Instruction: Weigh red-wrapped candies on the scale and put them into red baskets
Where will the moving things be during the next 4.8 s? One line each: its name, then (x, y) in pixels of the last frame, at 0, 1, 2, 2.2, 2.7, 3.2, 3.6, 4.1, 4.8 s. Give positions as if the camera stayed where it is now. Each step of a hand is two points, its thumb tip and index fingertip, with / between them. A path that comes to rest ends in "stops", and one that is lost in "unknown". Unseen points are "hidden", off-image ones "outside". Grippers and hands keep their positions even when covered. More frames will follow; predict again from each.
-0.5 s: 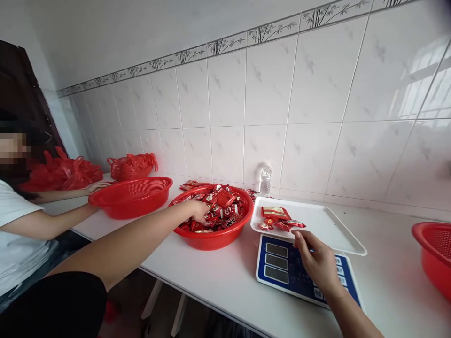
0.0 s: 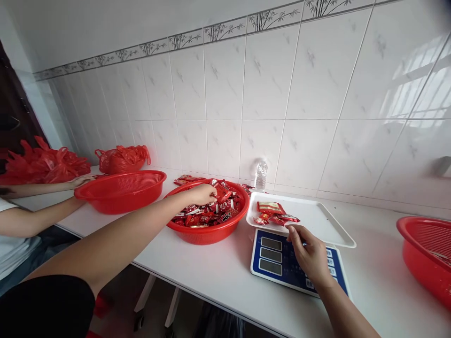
bunch of red-wrapped candies: (273, 215) (273, 215) (273, 215) (273, 215) (273, 215) (268, 207) (263, 202) (279, 191) (281, 182)
left hand: (216, 201)/(213, 202) (298, 219)/(287, 200) (256, 219)/(258, 211) (255, 220)/(257, 209) (253, 219)/(254, 206) (256, 221)/(259, 208) (256, 218)/(255, 202) (257, 220)/(258, 206) (265, 225)/(270, 215)
right hand: (291, 230)/(286, 232) (292, 229)/(287, 232) (294, 219)/(287, 208) (292, 220)/(281, 213) (272, 202)/(272, 195) unknown

